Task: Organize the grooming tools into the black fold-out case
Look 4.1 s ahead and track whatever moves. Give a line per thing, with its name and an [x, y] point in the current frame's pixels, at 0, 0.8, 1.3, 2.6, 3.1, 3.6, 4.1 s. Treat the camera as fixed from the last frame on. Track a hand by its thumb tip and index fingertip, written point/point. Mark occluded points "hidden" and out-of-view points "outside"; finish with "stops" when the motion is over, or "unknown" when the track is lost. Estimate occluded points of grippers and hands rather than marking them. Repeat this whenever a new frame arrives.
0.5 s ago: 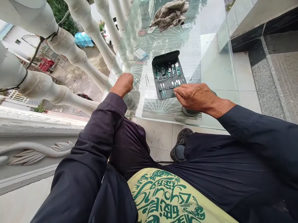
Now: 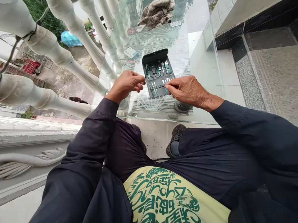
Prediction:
slim green-handled manicure tool: [146, 81] [163, 84] [164, 89] [160, 92] [163, 90] hidden hidden
left hand: [146, 82]/[142, 82] [167, 90]/[158, 93] [165, 82]/[161, 88] [152, 93]/[157, 97] [153, 94]/[158, 95] [154, 95]/[158, 95] [154, 97]/[157, 96]

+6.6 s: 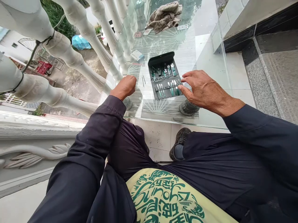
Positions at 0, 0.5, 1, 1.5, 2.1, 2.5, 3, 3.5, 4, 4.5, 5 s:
thin dark manicure pick: hidden hidden [139, 105] [146, 111] [150, 113] [162, 94] [169, 87] [169, 93] stops
left hand: [132, 87]/[135, 89] [151, 110]/[143, 103] [141, 116]/[144, 112] [145, 121]/[148, 118] [147, 118]/[153, 117] [160, 82]/[154, 90] [168, 80]/[161, 84] [157, 86]/[159, 86] [157, 90]/[161, 89] stops
right hand: [179, 88]/[172, 80] [175, 90]/[167, 84] [180, 86]/[174, 81] [178, 90]/[176, 86] [175, 93]/[171, 89] [168, 98]/[165, 97] [173, 97]/[175, 101] [170, 101]/[174, 105] [168, 101]/[171, 102] [167, 100]/[173, 104] [171, 98]/[165, 95]

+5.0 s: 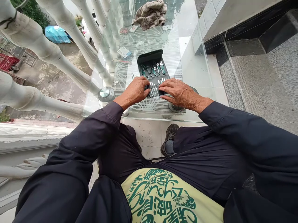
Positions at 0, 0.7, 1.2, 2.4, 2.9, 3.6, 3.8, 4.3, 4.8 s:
metal tweezers: [133, 76] [133, 76] [133, 76] [126, 80] [134, 70] [129, 75] [128, 77] [131, 77] [142, 81]
left hand: [149, 90]/[152, 87] [149, 90]/[152, 89] [149, 91]/[151, 90] [125, 82]/[122, 74] [138, 77]/[132, 73] [131, 84]/[128, 78] [130, 84]/[127, 78] [133, 85]/[131, 79] [146, 81]/[140, 80]
right hand: [161, 96]/[155, 93] [158, 97]/[154, 93] [156, 96]/[158, 92] [170, 81]/[168, 83] [168, 80]/[169, 84] [176, 72]/[176, 77] [175, 75]/[177, 80] [177, 79]/[177, 83] [174, 76]/[174, 80]

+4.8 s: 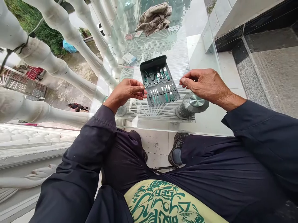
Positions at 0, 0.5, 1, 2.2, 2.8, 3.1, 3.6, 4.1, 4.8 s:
metal tweezers: [145, 89] [168, 68] [163, 76] [161, 94] [161, 93] [163, 96] [162, 96] [162, 96] hidden
left hand: [149, 88]/[143, 88] [172, 72]/[166, 72] [165, 74]/[156, 77] [158, 91]/[153, 91] [158, 94]/[154, 93] [158, 94]/[158, 96] [157, 97]/[159, 101] [157, 98]/[158, 101] [124, 81]/[124, 81]
right hand: [181, 82]/[180, 86] [156, 66]/[168, 69] [152, 72]/[161, 72] [156, 100]/[160, 98] [153, 93]/[158, 93] [161, 95]/[166, 98] [167, 103]/[169, 102] [167, 101]/[167, 101] [168, 94]/[169, 100]

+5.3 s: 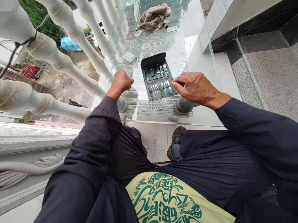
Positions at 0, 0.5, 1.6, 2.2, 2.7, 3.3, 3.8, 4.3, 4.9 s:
thin metal manicure stick: [132, 82] [168, 82] [167, 95] [165, 95] [162, 91] hidden hidden hidden hidden
left hand: [141, 81]/[139, 81] [168, 81]/[165, 85] [149, 81]/[148, 83] [151, 84]/[149, 88] [152, 86]/[149, 89] [147, 86]/[145, 87] [143, 86]/[145, 84] [144, 82]/[147, 81] [143, 82]/[148, 84]
right hand: [169, 83]/[170, 90] [157, 87]/[164, 95] [165, 101]/[174, 104] [170, 99]/[175, 103] [165, 94]/[169, 99] [174, 83]/[175, 88] [174, 88]/[177, 92] [174, 86]/[176, 90] [173, 88]/[175, 90]

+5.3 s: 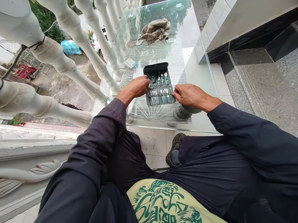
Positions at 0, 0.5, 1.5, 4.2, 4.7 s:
left hand: [145, 88]/[150, 89] [144, 88]/[148, 90] [142, 94]/[145, 96] [150, 72]/[141, 67] [150, 72]/[147, 68]
right hand: [174, 95]/[176, 97] [174, 95]/[175, 98] [172, 95]/[173, 97] [172, 95]/[169, 97] [162, 77]/[155, 71]

